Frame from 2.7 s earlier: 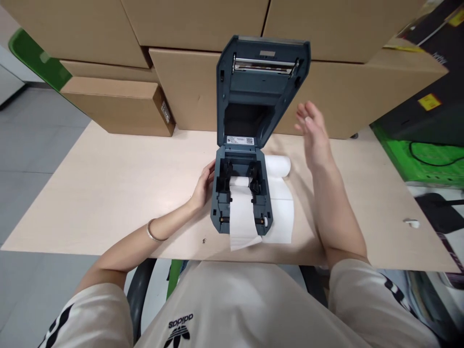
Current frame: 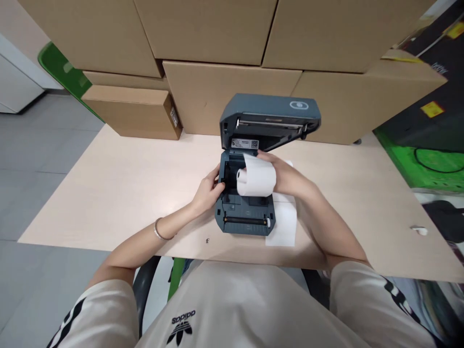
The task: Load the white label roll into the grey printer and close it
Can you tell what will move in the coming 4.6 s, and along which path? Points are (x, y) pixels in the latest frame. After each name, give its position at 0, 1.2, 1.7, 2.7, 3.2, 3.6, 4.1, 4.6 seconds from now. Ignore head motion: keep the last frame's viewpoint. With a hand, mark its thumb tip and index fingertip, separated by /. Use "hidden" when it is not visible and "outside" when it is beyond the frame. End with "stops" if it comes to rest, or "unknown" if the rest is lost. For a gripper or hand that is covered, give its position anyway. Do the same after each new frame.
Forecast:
grey label printer lid: (265, 119) (265, 119) (265, 119) (265, 119) (265, 119) (265, 119) (265, 119) (266, 141)
small white paper roll: (254, 178) hidden (305, 162) stops
large white label roll: (283, 213) (283, 213) (276, 166) (243, 173) stops
left hand: (224, 184)/(228, 162) (222, 183)/(228, 161) (222, 183)/(228, 161) (223, 183)/(227, 162) (223, 183)/(229, 162) (224, 179)/(225, 162) (216, 172)/(225, 161) (211, 168)/(223, 160)

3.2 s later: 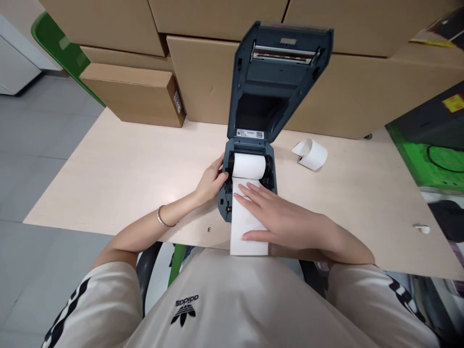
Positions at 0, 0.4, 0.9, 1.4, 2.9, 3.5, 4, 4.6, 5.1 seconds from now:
grey label printer lid: (276, 79) (276, 79) (276, 79) (274, 130) (275, 124) (275, 80) stops
large white label roll: (249, 166) (249, 166) (249, 166) (249, 166) (249, 166) (249, 166) (254, 163) (290, 159) (290, 166)
left hand: (227, 173)/(233, 152) (228, 169)/(229, 153) (220, 162)/(229, 151) (214, 158)/(227, 150) (232, 172)/(230, 149) (227, 177)/(228, 150) stops
right hand: (239, 241)/(231, 198) (243, 247)/(228, 206) (290, 121)/(292, 101) (326, 114)/(278, 109) (283, 142)/(277, 121) (252, 166)/(249, 153) (251, 177)/(246, 153) (286, 172)/(284, 153) (305, 149)/(313, 140)

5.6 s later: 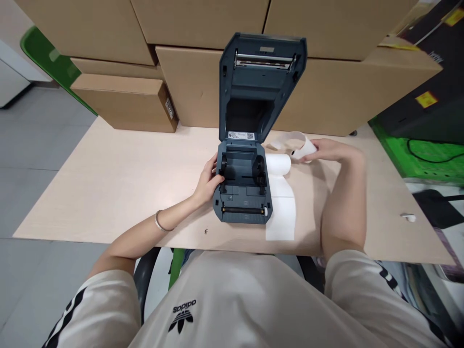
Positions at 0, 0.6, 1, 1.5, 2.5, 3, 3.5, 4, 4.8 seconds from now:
grey label printer lid: (257, 85) (257, 85) (257, 85) (257, 85) (257, 85) (263, 111) (243, 178) (259, 142) (260, 85)
small white paper roll: (302, 148) (234, 168) (240, 181) stops
left hand: (223, 178)/(221, 153) (224, 176)/(225, 157) (224, 180)/(224, 150) (226, 179)/(223, 152) (218, 163)/(225, 150) (202, 158)/(217, 151) (206, 159)/(219, 151) (222, 169)/(223, 152) (228, 179)/(225, 152)
right hand: (296, 160)/(299, 153) (240, 182)/(241, 174) (249, 203)/(241, 202) (245, 219)/(238, 219) (292, 122)/(293, 108) (314, 110)/(270, 105) (257, 194)/(241, 147) (279, 164)/(271, 127) (269, 126)/(272, 127)

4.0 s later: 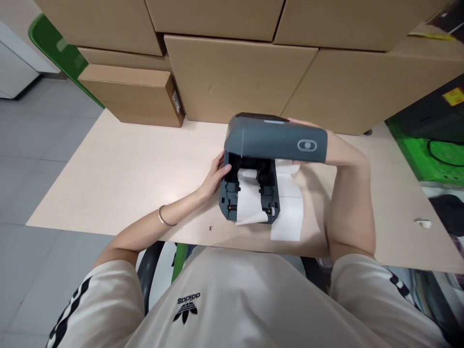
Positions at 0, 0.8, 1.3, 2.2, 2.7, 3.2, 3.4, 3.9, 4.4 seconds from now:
grey label printer lid: (270, 138) (273, 77) stops
small white paper roll: (247, 176) (247, 176) (246, 177) (312, 166) (305, 188) stops
large white label roll: (288, 166) (288, 166) (288, 166) (288, 166) (288, 162) (302, 168) (309, 171) (255, 155) (247, 161)
left hand: (229, 166)/(230, 148) (235, 176)/(232, 148) (239, 175)/(232, 150) (228, 174)/(232, 150) stops
right hand: (289, 162)/(282, 123) (280, 121)/(283, 123) (242, 173)/(239, 172) (303, 166)/(302, 159) (291, 169)/(281, 154) unknown

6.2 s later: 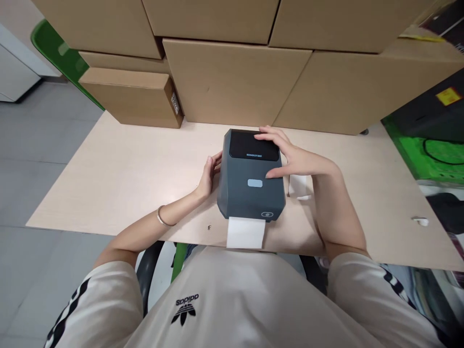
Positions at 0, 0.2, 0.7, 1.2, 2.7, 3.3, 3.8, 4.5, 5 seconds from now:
grey label printer lid: (252, 174) (250, 175) (250, 174) (263, 151) (269, 77) stops
small white paper roll: (300, 184) (300, 184) (300, 184) (300, 184) (300, 184) (300, 184) (300, 162) (304, 166) (251, 178)
large white label roll: (247, 164) (247, 164) (247, 164) (247, 164) (272, 148) (284, 142) (282, 151) stops
left hand: (210, 154)/(230, 150) (214, 155)/(231, 150) (223, 159)/(231, 149) unknown
right hand: (262, 176)/(252, 139) (261, 182)/(250, 140) (273, 180)/(265, 131) (280, 155)/(274, 123) (270, 167)/(268, 136) (282, 156)/(280, 135) (292, 163)/(291, 151) (302, 172)/(292, 156) (246, 173)/(237, 171)

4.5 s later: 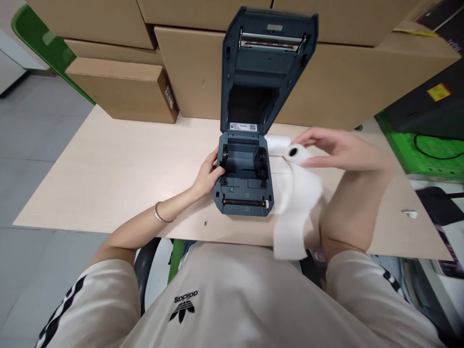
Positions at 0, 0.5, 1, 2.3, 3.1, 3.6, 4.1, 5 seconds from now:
grey label printer lid: (265, 69) (265, 69) (265, 69) (263, 72) (247, 169) (260, 140) (262, 71) (264, 73)
small white paper roll: (299, 156) (247, 173) (243, 169) (242, 169) (242, 169) (242, 169) (242, 169) (251, 163)
left hand: (224, 169)/(227, 147) (224, 169)/(226, 147) (223, 170)/(225, 147) (211, 149)/(227, 146) (209, 150)/(221, 144) unknown
right hand: (297, 166)/(287, 151) (242, 169)/(233, 167) (239, 215)/(231, 188) (281, 113)/(274, 91) (259, 181)/(242, 144) (276, 149)/(269, 118) (268, 117)/(263, 113) (245, 171)/(243, 159)

